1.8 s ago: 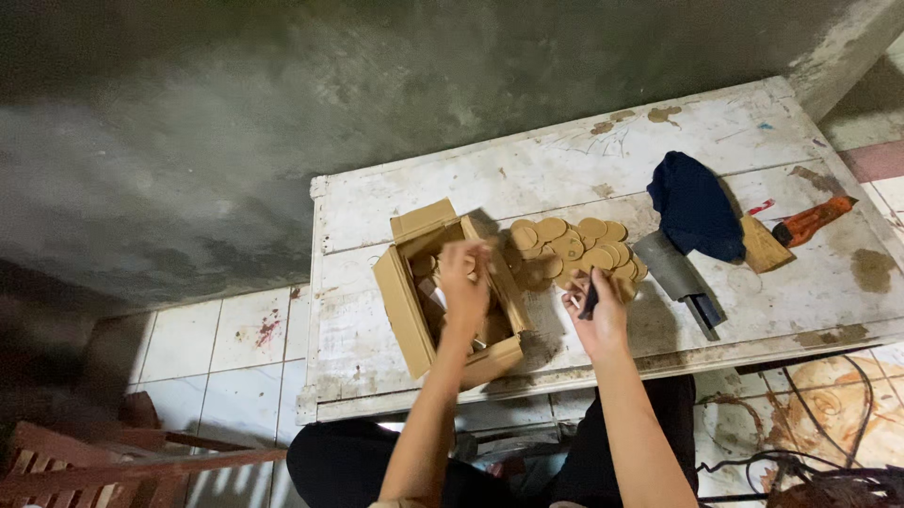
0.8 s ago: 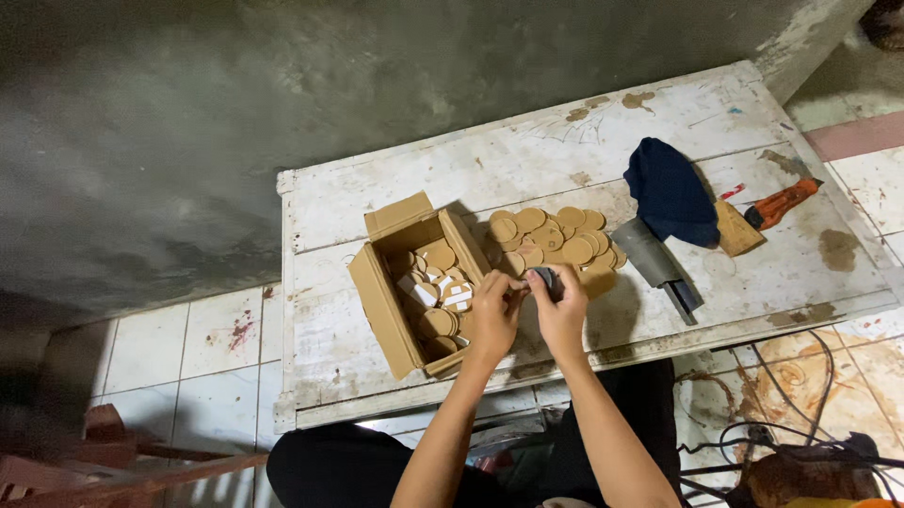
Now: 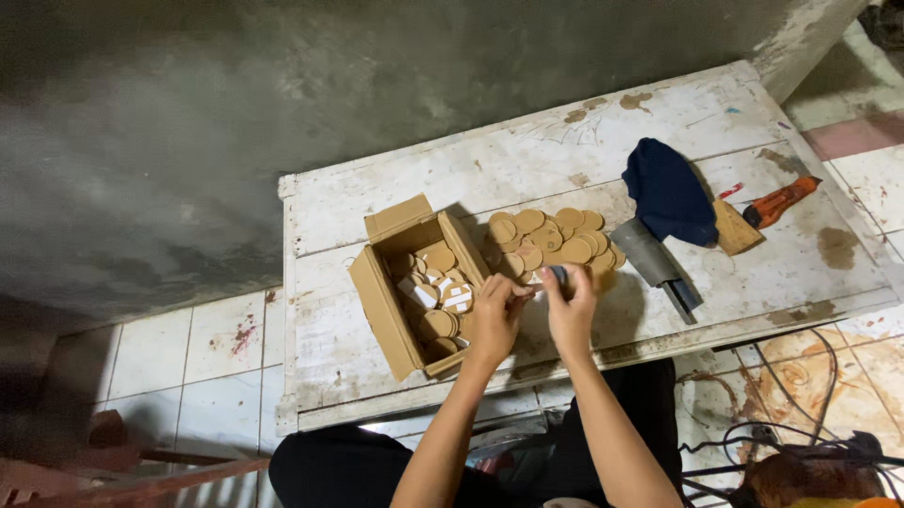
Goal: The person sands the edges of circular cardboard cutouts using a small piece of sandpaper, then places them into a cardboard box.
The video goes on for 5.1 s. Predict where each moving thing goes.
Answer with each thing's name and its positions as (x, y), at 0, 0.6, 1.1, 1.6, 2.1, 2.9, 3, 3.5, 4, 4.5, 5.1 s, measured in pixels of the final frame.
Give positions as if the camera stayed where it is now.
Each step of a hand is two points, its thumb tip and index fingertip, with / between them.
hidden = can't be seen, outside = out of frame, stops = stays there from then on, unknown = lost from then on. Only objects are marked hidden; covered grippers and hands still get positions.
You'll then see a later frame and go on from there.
small dark gray sandpaper piece: (555, 277) (550, 283) (543, 280) (548, 286) (549, 286) (557, 279) (554, 281) (549, 282) (554, 280) (537, 288) (546, 287)
right hand: (538, 272)/(546, 277) (545, 263)/(544, 271) (539, 269)/(535, 273) (548, 261)/(557, 264) (549, 272)/(543, 277) (548, 265)/(544, 271) (544, 267)/(545, 272) (531, 275)/(536, 276) (538, 270)/(544, 273) (523, 279)/(526, 280) (534, 271)/(533, 279)

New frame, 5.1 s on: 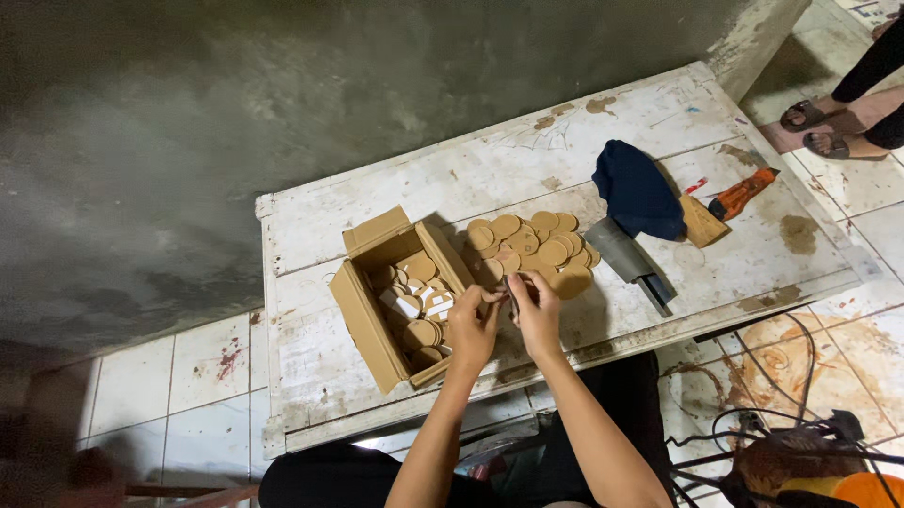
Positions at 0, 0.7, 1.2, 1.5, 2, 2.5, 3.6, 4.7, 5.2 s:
right hand: (509, 274)/(510, 282) (521, 269)/(519, 280) (516, 274)/(511, 285) (511, 277)/(509, 284) (509, 277)/(503, 282) (514, 273)/(520, 290) (499, 282)/(502, 285) (508, 266)/(506, 291) (511, 275)/(512, 302)

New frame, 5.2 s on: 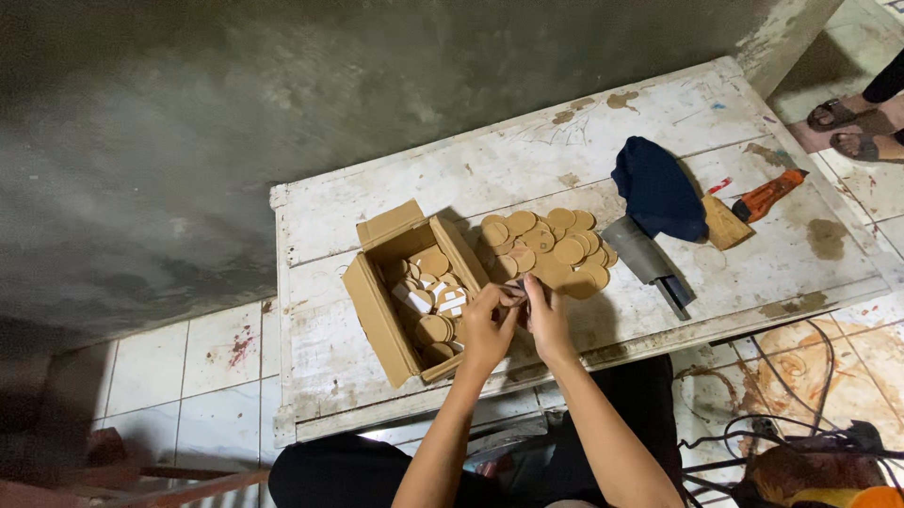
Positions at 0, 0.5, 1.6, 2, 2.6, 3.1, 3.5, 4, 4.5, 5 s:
small dark gray sandpaper piece: (525, 295) (526, 296) (527, 294) (549, 282) (535, 283) (531, 289) (530, 283) (527, 291) stops
right hand: (527, 274)/(527, 300) (525, 274)/(521, 296) (508, 287)/(502, 284) (552, 267)/(539, 283) (528, 279)/(531, 291) (538, 274)/(533, 288) (527, 276)/(522, 284) (523, 266)/(532, 272) (525, 273)/(516, 285) (523, 270)/(511, 283)

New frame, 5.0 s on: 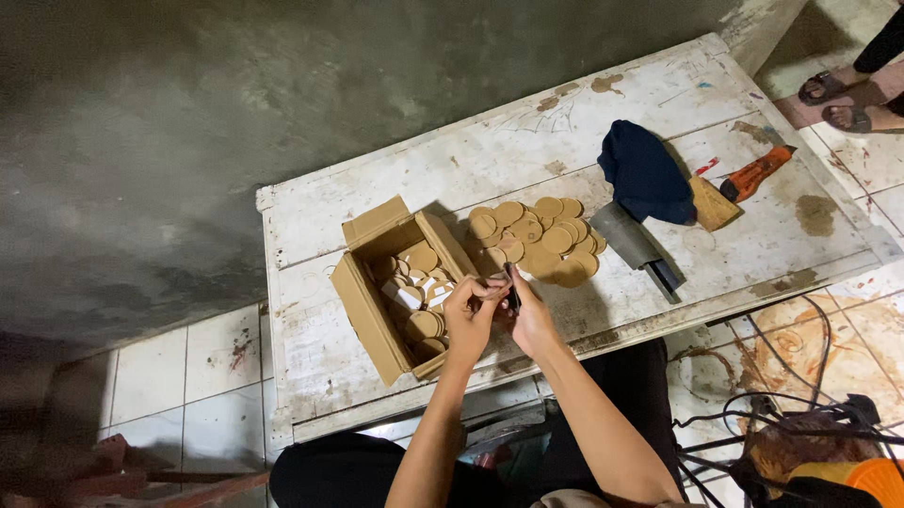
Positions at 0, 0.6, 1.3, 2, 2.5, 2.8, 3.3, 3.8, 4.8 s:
small dark gray sandpaper piece: (511, 288) (516, 275) (515, 279) (526, 273) (514, 271) (516, 274) (519, 274) (514, 277) (508, 290)
left hand: (504, 286)/(492, 301) (499, 290)/(496, 289) (502, 287)/(496, 295) (496, 278)/(475, 267) (503, 285)/(486, 265) (506, 286)/(479, 271) stops
right hand: (509, 262)/(498, 276) (504, 272)/(510, 291) (518, 268)/(514, 264) (518, 256)/(527, 243) (507, 271)/(519, 264) (516, 275)/(519, 273) (515, 274)/(522, 279) (511, 275)/(518, 279) (497, 288)/(512, 290)

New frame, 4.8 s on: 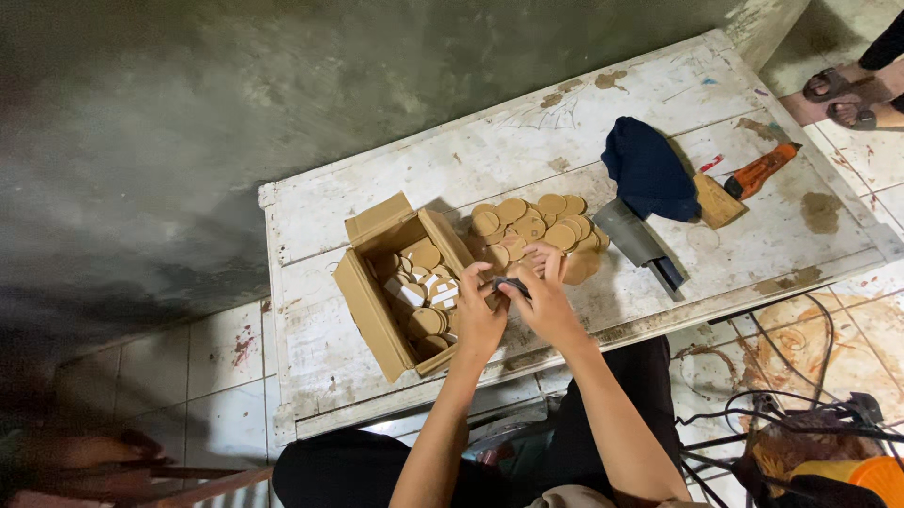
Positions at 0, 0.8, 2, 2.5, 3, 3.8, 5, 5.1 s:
small dark gray sandpaper piece: (511, 286) (519, 271) (523, 275) (520, 280) (520, 272) (526, 269) (519, 299) (524, 292)
round brown cardboard cutout: (493, 286) (491, 282) (493, 278) (493, 280) (494, 280) (495, 281) (498, 277) (510, 266)
left hand: (504, 293)/(489, 270) (508, 286)/(479, 276) (510, 284)/(489, 274) (503, 283)/(487, 275) (497, 286)/(492, 274) (497, 281)/(493, 276) (493, 275)/(487, 271) (515, 263)/(506, 260)
right hand: (500, 285)/(515, 287) (514, 263)/(516, 270) (510, 272)/(522, 283) (519, 266)/(517, 264) (510, 268)/(524, 276) (516, 268)/(533, 276) (508, 277)/(513, 277) (525, 270)/(520, 273)

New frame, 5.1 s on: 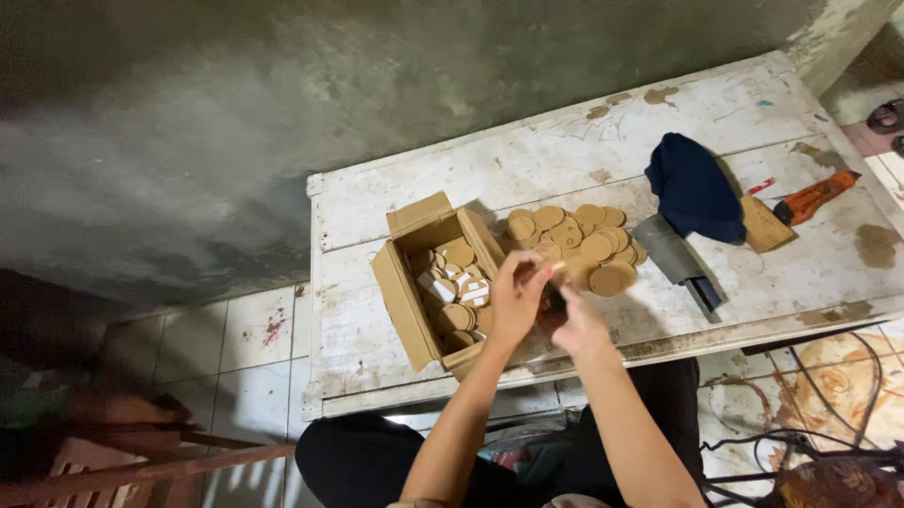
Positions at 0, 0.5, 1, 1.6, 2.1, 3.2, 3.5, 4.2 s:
small dark gray sandpaper piece: (557, 298) (613, 283) (598, 284) (577, 275) (577, 269) (561, 279) (567, 273) (569, 286)
round brown cardboard cutout: (545, 270) (544, 243) stops
round brown cardboard cutout: hidden hidden (457, 283) (541, 270) (539, 276) (534, 281) (539, 280) (544, 280)
left hand: (551, 267)/(542, 264) (533, 251)/(531, 241) (469, 293)/(465, 268) (554, 272)/(548, 267) (551, 276)/(546, 275) (545, 281)/(537, 282) (545, 281)/(537, 283) (553, 281)/(542, 285)
right hand: (559, 276)/(554, 279) (610, 264)/(608, 272) (594, 268)/(594, 274) (569, 264)/(578, 264) (572, 263)/(573, 264) (545, 274)/(555, 277) (557, 268)/(558, 274) (574, 266)/(576, 266)

